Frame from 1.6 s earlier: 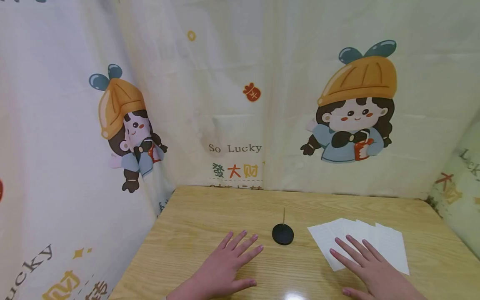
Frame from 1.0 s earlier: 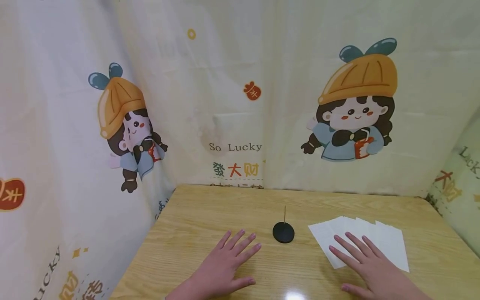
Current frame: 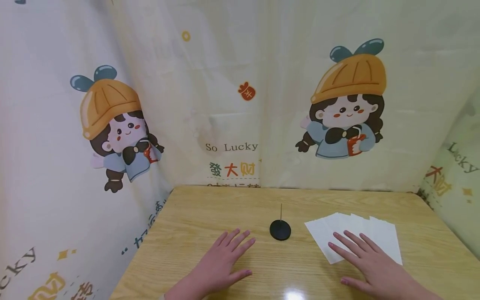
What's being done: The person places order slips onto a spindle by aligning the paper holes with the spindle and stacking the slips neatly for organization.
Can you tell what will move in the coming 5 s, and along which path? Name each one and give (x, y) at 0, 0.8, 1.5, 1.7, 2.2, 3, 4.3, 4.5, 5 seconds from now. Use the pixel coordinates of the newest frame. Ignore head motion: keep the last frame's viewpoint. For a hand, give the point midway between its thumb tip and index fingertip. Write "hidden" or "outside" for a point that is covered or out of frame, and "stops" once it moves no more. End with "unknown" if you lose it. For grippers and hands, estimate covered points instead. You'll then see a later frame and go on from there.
left hand: (253, 258) (252, 249) (256, 242) (261, 239) unknown
right hand: (336, 265) (351, 256) (366, 245) (365, 242) (362, 234) (359, 227) (356, 226) (354, 224) (358, 219)

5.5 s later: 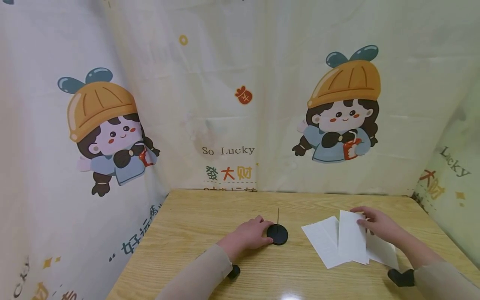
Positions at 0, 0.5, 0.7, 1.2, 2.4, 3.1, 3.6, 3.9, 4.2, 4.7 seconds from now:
white paper order slip: (352, 236) (347, 234) (342, 236) (327, 235) (297, 229) (289, 228) stops
left hand: (274, 236) (273, 236) (272, 235) (269, 231) (274, 213) (279, 209) stops
right hand: (356, 219) (350, 215) (345, 216) (330, 215) (298, 209) (289, 207) (289, 208) (289, 207) (291, 207) (294, 207)

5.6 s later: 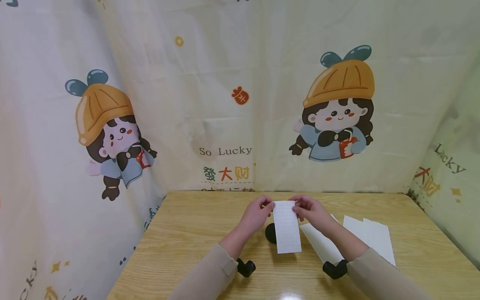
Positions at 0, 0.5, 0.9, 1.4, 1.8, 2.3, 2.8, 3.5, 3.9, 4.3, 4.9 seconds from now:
white paper order slip: (287, 227) (286, 228) (285, 234) (285, 239) (286, 244) (288, 248) stops
left hand: (275, 206) (275, 209) (274, 215) (273, 221) (273, 226) (273, 230) (272, 233) stops
right hand: (292, 206) (291, 208) (290, 214) (289, 219) (288, 224) (288, 230) (288, 233) (293, 232) (314, 227) (329, 226) (333, 224)

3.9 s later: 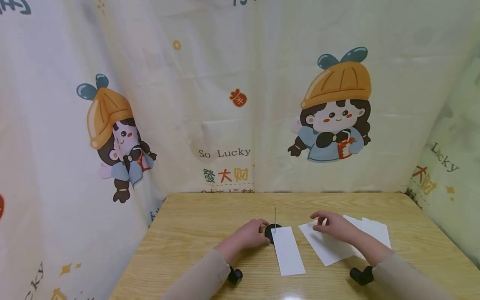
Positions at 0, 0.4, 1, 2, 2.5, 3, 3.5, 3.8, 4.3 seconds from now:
white paper order slip: (337, 239) (337, 239) (337, 239) (336, 233) (336, 232) (338, 232) (340, 227) (336, 224) (318, 227)
right hand: (313, 227) (329, 226) (332, 224) (331, 221) (332, 218) (339, 214) (342, 207) (340, 203) (322, 205)

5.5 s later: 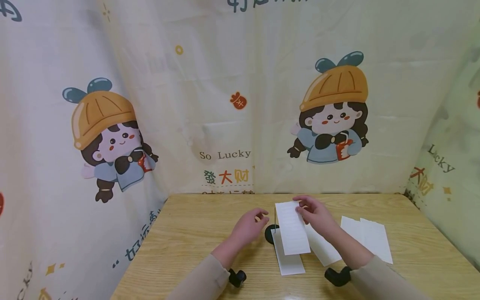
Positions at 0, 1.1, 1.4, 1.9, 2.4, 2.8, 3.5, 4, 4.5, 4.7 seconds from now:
white paper order slip: (292, 227) (286, 228) (286, 228) (286, 228) (286, 228) (286, 230) (286, 241) (288, 249) stops
left hand: (269, 218) (276, 209) (277, 209) (276, 209) (274, 209) (274, 210) (274, 223) (274, 231) (272, 235) (272, 237)
right hand: (296, 206) (291, 207) (291, 207) (290, 206) (290, 207) (290, 209) (289, 221) (288, 228) (288, 234) (288, 235)

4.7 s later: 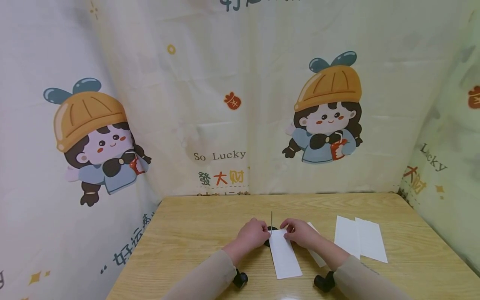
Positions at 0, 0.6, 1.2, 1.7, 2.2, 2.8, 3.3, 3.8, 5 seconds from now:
white paper order slip: (318, 257) (318, 257) (318, 257) (318, 257) (318, 257) (316, 247) (315, 246) (312, 243) (296, 238)
left hand: (267, 238) (266, 239) (265, 239) (266, 240) (266, 239) (266, 240) (266, 239) (266, 239) (265, 217)
right hand: (283, 236) (284, 236) (300, 233) (311, 232) (311, 234) (312, 234) (312, 228) (311, 222) (300, 210)

